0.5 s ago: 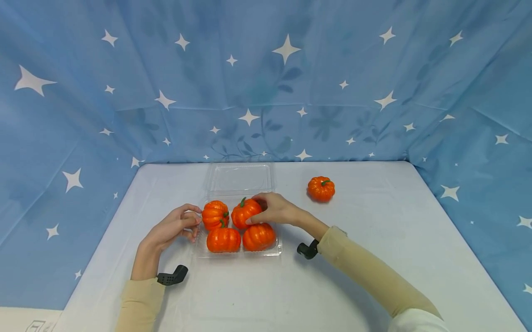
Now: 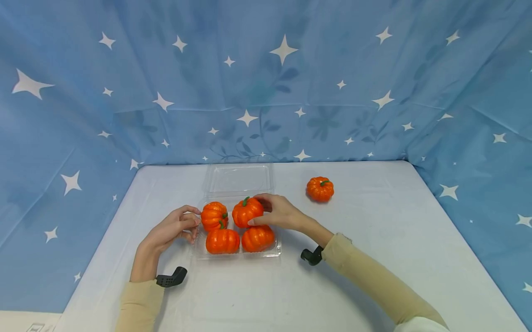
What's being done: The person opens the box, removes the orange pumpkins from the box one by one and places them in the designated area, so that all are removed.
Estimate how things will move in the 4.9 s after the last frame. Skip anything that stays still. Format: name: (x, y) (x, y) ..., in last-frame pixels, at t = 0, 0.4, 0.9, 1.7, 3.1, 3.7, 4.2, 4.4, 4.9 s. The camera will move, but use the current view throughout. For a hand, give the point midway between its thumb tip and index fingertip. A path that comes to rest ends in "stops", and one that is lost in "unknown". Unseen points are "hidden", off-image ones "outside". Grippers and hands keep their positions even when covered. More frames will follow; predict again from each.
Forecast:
orange toy pumpkin: (247, 212) (250, 210) (254, 209) (266, 201) (293, 183) (314, 171) (331, 165) (336, 165) (344, 168)
right hand: (254, 210) (257, 209) (262, 209) (275, 201) (302, 184) (325, 172) (343, 166) (347, 166) (355, 168)

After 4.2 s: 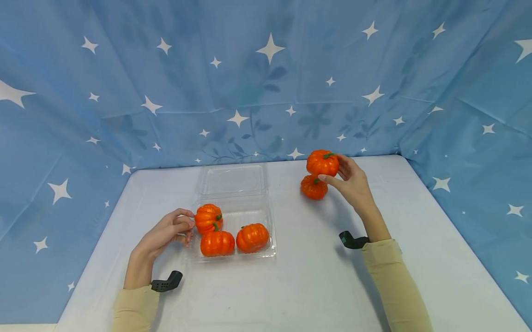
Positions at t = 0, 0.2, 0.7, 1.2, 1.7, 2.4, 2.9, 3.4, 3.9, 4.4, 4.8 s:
orange toy pumpkin: (322, 163) (327, 163) (336, 165) (340, 171) (340, 177) (339, 181) stops
right hand: (334, 163) (339, 163) (347, 165) (352, 174) (352, 179) (350, 185) (350, 186) (352, 180) (353, 168) (337, 167) (325, 170)

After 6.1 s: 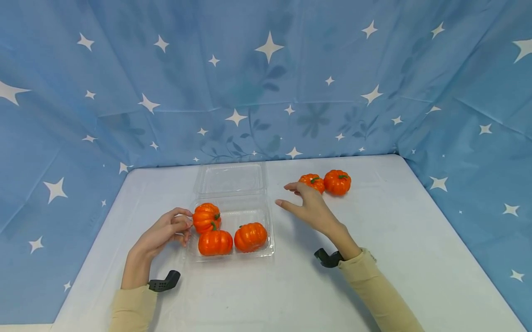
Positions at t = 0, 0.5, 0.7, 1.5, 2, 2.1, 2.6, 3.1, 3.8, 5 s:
orange toy pumpkin: (251, 237) (251, 237) (251, 237) (251, 237) (249, 239) (249, 240) (247, 241) (246, 241) (248, 235) (264, 213)
right hand: (286, 196) (272, 208) (267, 213) (253, 223) (253, 234) (252, 236) (250, 245) (244, 242) (248, 236) (266, 214)

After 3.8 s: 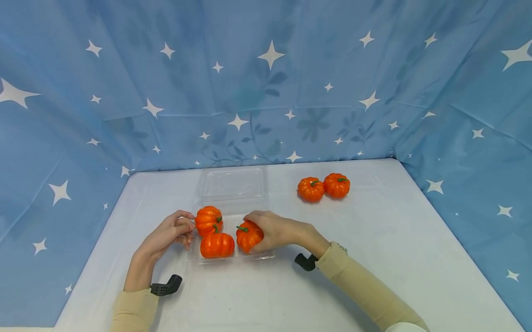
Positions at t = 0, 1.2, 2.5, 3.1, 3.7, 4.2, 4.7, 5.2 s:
orange toy pumpkin: (249, 237) (265, 215) (306, 211) (315, 209) (316, 205) stops
right hand: (250, 237) (268, 216) (309, 211) (318, 209) (320, 205) (320, 204) (319, 202) (313, 199)

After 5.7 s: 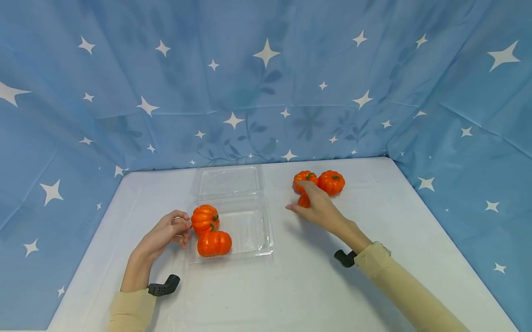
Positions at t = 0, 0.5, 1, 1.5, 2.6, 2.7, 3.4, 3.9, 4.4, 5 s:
right hand: (296, 196) (283, 199) (269, 204) (255, 212) (228, 233) (226, 236) (219, 242) (218, 246) (221, 245) (224, 241)

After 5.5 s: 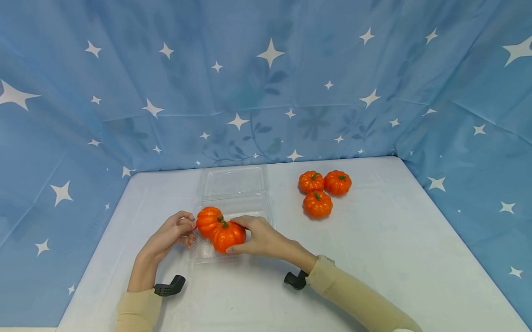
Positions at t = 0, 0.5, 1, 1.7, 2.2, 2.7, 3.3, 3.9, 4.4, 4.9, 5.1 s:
orange toy pumpkin: (229, 237) (234, 233) (244, 226) (267, 212) (286, 198) (304, 191) (329, 188) (346, 195) (347, 201) (345, 204) (344, 204)
right hand: (231, 237) (238, 234) (250, 227) (274, 214) (293, 200) (311, 194) (337, 190) (355, 196) (356, 202) (352, 206) (352, 206)

